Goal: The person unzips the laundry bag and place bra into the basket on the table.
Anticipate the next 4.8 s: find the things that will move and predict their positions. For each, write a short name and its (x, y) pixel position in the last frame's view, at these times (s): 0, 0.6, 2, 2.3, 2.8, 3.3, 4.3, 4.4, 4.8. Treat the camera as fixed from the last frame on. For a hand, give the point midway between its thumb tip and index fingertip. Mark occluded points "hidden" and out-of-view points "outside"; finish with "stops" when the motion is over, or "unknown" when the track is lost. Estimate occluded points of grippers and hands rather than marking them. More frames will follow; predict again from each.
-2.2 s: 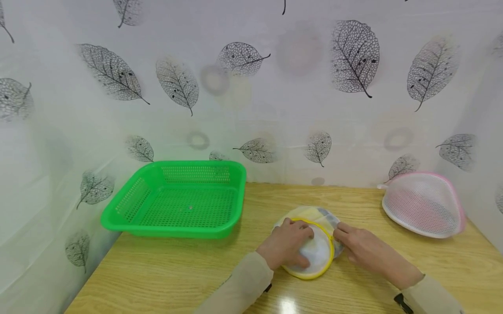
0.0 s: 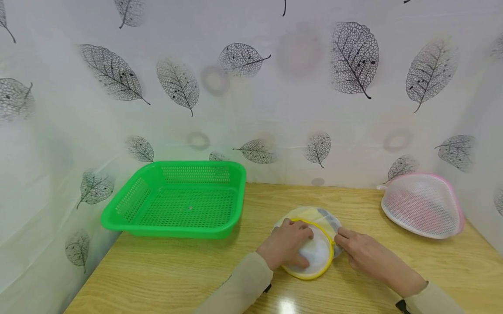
right hand: (344, 249) (345, 252) (347, 257) (345, 254) (333, 227) (329, 227) (331, 227) (332, 226) (337, 230)

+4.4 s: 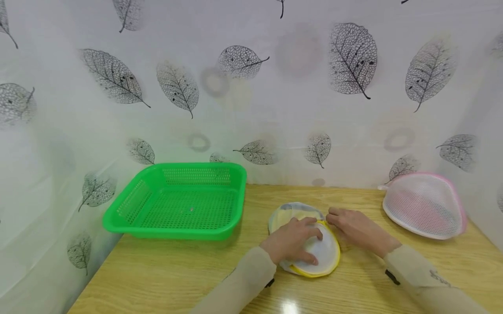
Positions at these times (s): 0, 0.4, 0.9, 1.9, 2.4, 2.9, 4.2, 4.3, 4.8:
right hand: (333, 227) (337, 231) (340, 232) (329, 230) (332, 232) (337, 236) (341, 239) stops

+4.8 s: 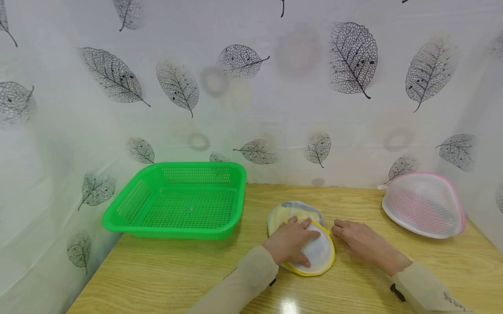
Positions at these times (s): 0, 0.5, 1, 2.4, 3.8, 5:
right hand: (342, 240) (342, 242) (343, 243) (344, 245) (332, 228) (330, 230)

